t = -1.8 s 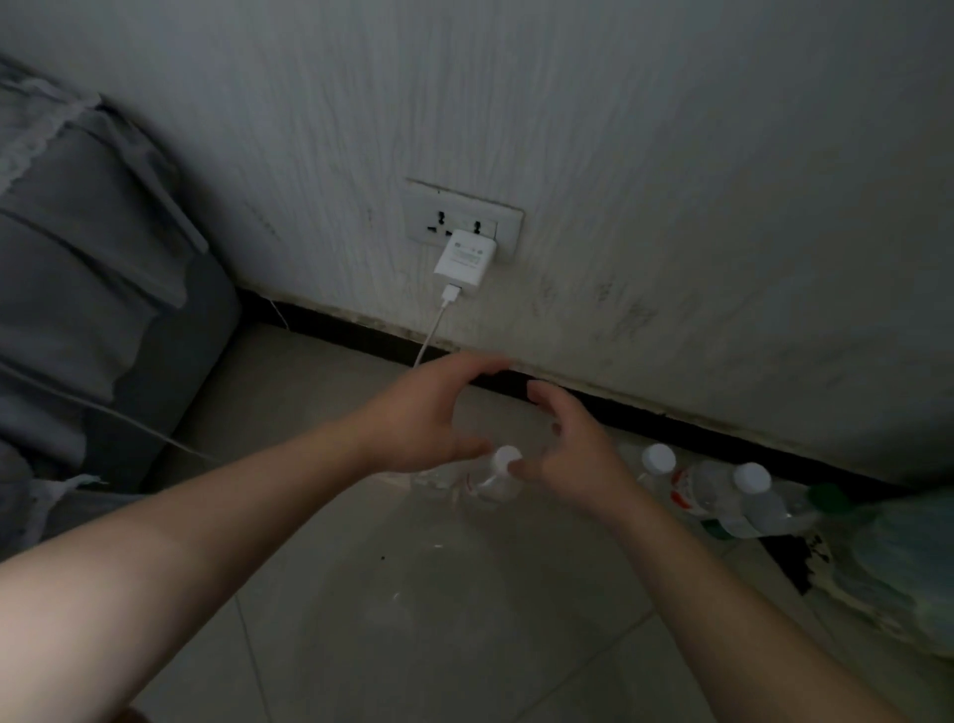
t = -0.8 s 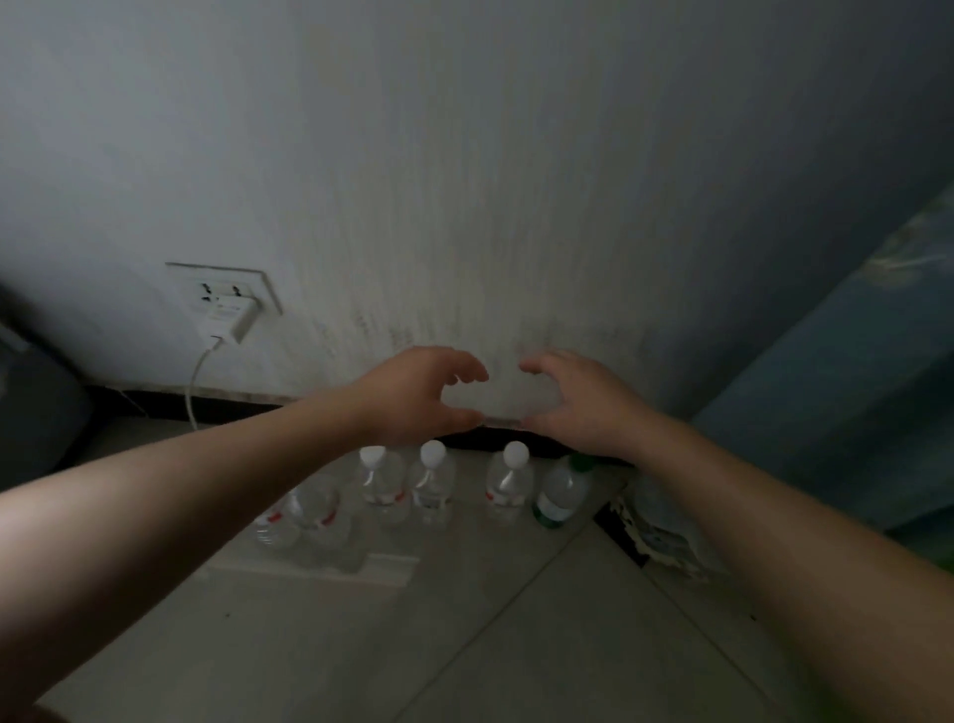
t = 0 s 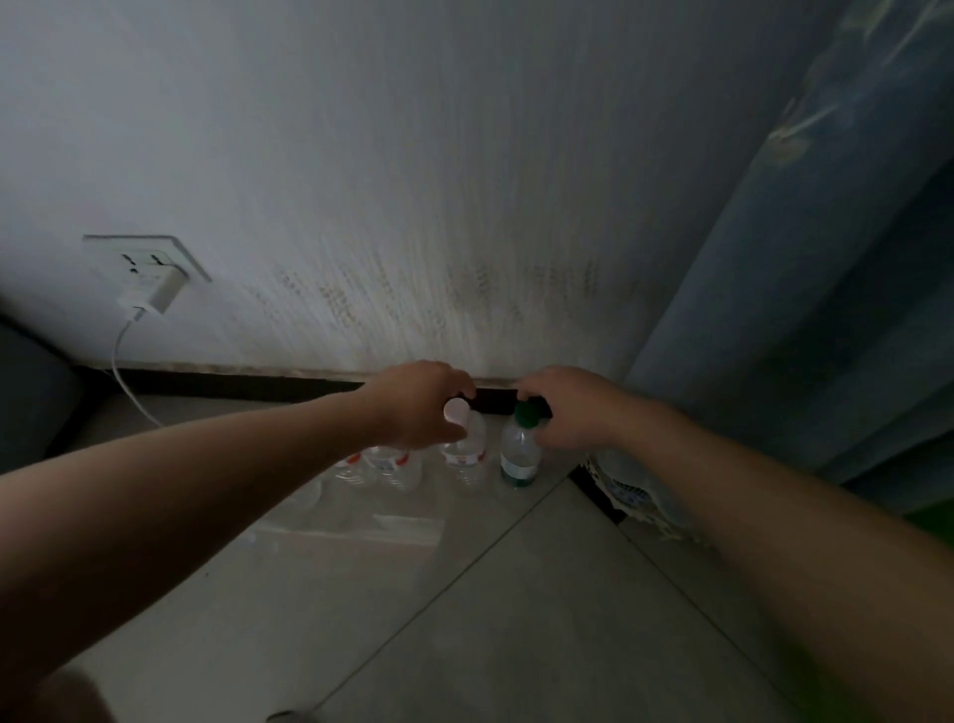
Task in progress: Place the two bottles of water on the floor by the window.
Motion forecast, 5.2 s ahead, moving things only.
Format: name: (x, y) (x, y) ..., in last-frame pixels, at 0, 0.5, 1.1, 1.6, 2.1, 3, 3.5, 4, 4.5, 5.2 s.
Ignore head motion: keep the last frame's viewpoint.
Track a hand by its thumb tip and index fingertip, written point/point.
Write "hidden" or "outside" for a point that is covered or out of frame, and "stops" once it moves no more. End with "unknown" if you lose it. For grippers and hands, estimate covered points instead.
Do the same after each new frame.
green-capped water bottle: (520, 447) (519, 451) (520, 440) (541, 429) (541, 427) (542, 427) (543, 427) (543, 426) (548, 418) (550, 407)
white-capped red-label water bottle: (464, 443) (466, 456) (460, 438) (484, 428) (492, 429) (489, 421) (485, 422) (482, 419) (494, 412) (507, 407)
left hand: (467, 428)/(475, 389) (489, 422)/(481, 404) (466, 411)/(474, 392) (474, 401)/(495, 389) (490, 405)/(511, 382) (484, 392)/(498, 381) (485, 407)/(499, 376) (500, 389)/(484, 373) (494, 386)/(503, 364) (507, 375)/(522, 356)
right hand: (532, 437)/(515, 402) (530, 434)/(503, 419) (523, 417)/(509, 399) (534, 406)/(531, 384) (532, 408)/(534, 382) (532, 407)/(536, 384) (534, 407)/(536, 383) (536, 409)/(535, 383) (545, 397)/(541, 373) (550, 382)/(547, 363)

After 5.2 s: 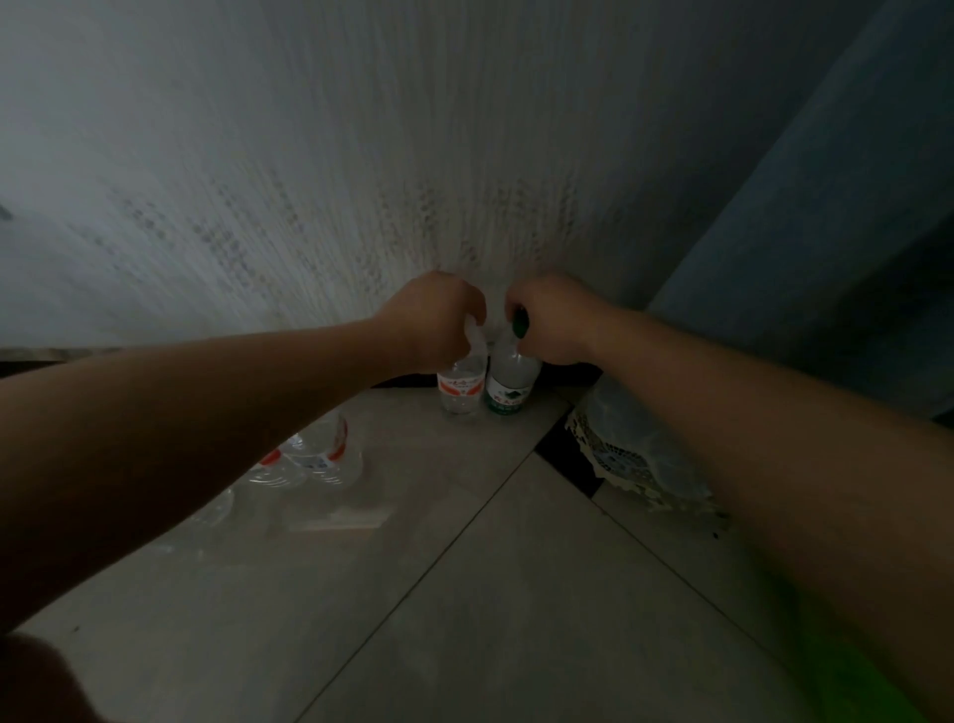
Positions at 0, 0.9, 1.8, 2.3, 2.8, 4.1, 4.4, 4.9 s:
green-capped water bottle: (511, 373) (513, 372) (508, 392) stops
white-capped red-label water bottle: (464, 376) (467, 374) (437, 403) stops
white-capped red-label water bottle: (326, 450) (326, 450) (326, 450) (326, 450) (326, 450) (364, 407) (388, 396) (398, 399)
white-capped red-label water bottle: (274, 467) (274, 467) (274, 467) (274, 467) (274, 467) (296, 421) (317, 408) (330, 410)
left hand: (464, 337)/(480, 312) (467, 340)/(483, 309) (436, 347)/(429, 285) (303, 367)/(307, 307) (209, 418)/(219, 364) (272, 400)/(287, 375) (287, 381)/(314, 366) (290, 376)/(333, 372)
right hand: (517, 342)/(511, 319) (519, 347)/(510, 314) (482, 324)/(475, 262) (337, 367)/(312, 294) (269, 407)/(256, 354) (339, 378)/(331, 364) (356, 371)/(362, 349) (361, 373)/(388, 353)

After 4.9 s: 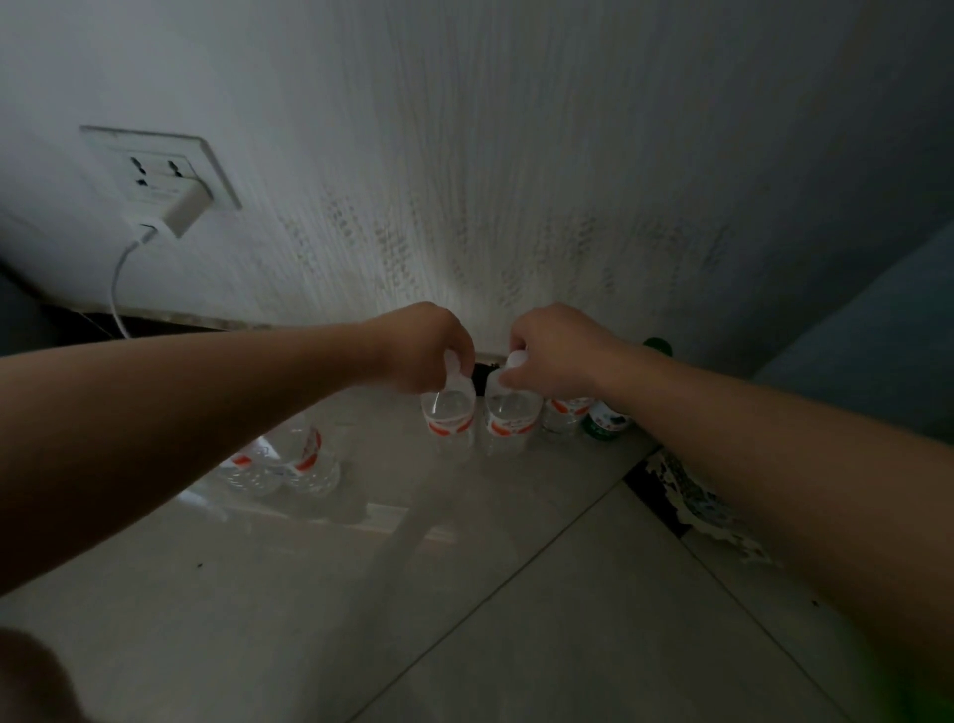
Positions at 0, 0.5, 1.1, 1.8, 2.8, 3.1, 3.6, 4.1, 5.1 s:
white-capped red-label water bottle: (511, 407) (513, 413) (512, 415) (513, 413) (513, 415) (515, 415) (514, 396) (522, 385) (525, 378)
white-capped red-label water bottle: (449, 407) (447, 408) (447, 409) (450, 411) (455, 417) (452, 415) (459, 392) (471, 386) (480, 378)
left hand: (434, 369)/(468, 371) (427, 367)/(472, 379) (471, 380)/(449, 360) (446, 380)/(468, 359) (491, 366)/(457, 351) (480, 371)/(454, 356) (464, 357)/(469, 334) (470, 349)/(487, 329) (485, 345)/(497, 325)
right hand: (498, 375)/(519, 361) (496, 385)/(521, 369) (511, 383)/(502, 365) (515, 380)/(506, 368) (517, 378)/(511, 372) (519, 379)/(513, 369) (518, 366)/(515, 348) (529, 359)/(524, 334) (535, 353)/(527, 331)

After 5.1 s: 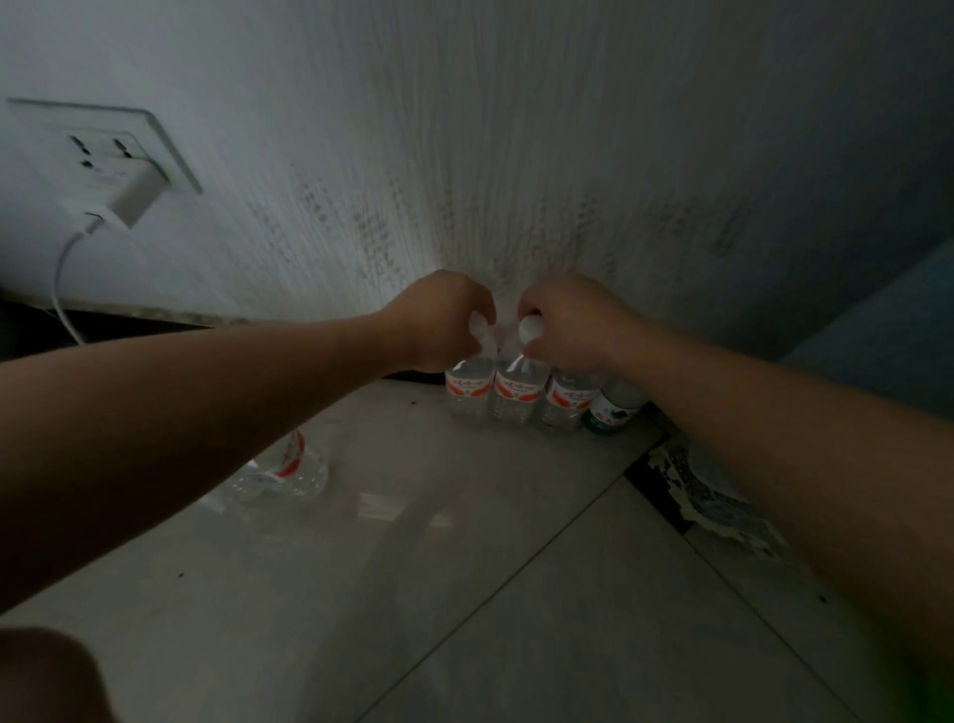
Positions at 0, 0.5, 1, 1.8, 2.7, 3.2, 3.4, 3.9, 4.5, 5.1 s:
white-capped red-label water bottle: (520, 377) (522, 376) (495, 397) stops
white-capped red-label water bottle: (471, 376) (474, 374) (433, 391) stops
white-capped red-label water bottle: (292, 464) (292, 464) (292, 464) (292, 464) (296, 449) (363, 402) (377, 395) (399, 389) (415, 389) (416, 390)
white-capped red-label water bottle: (244, 484) (244, 484) (244, 484) (244, 484) (230, 441) (287, 406) (305, 395) (336, 386) (358, 388) (355, 391)
left hand: (477, 339)/(490, 317) (479, 340)/(491, 308) (488, 339)/(484, 289) (216, 354)/(212, 330) (181, 420)/(196, 391) (233, 371)/(263, 366) (255, 351)/(286, 349) (286, 344)/(332, 347) (317, 346)/(361, 344) (353, 354)/(332, 345)
right hand: (531, 347)/(522, 322) (534, 339)/(520, 316) (502, 334)/(506, 293) (239, 381)/(232, 330) (255, 420)/(225, 422) (311, 377)/(300, 361) (332, 363)/(330, 351) (360, 357)/(370, 345) (381, 359)/(393, 347) (387, 365)/(388, 345)

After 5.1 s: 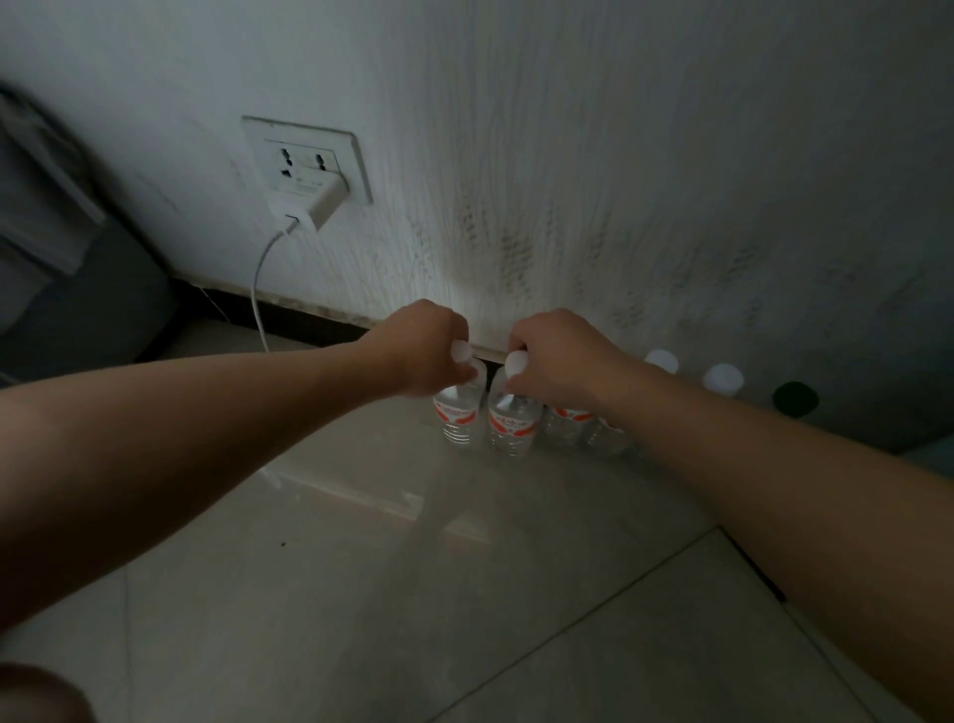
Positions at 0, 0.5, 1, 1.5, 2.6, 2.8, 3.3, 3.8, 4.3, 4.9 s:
white-capped red-label water bottle: (514, 407) (519, 408) (517, 405) (517, 405) (518, 392) (522, 390) (527, 381) stops
white-capped red-label water bottle: (459, 400) (458, 400) (467, 398) (465, 405) (469, 388) (475, 383) (484, 373) stops
left hand: (479, 366)/(460, 355) (448, 363)/(469, 346) (450, 362)/(483, 354) (487, 360)/(460, 349) (461, 352)/(484, 331) (467, 347)/(492, 327) (475, 334)/(502, 319) (471, 340)/(498, 321) (474, 338)/(498, 310) (477, 343)/(496, 306)
right hand: (510, 381)/(513, 362) (518, 375)/(521, 362) (515, 375)/(518, 360) (515, 372)/(518, 360) (521, 358)/(523, 348) (522, 355)/(527, 346) (531, 340)/(531, 338) (529, 339)/(528, 334) (526, 342)/(526, 326) (517, 348)/(521, 316)

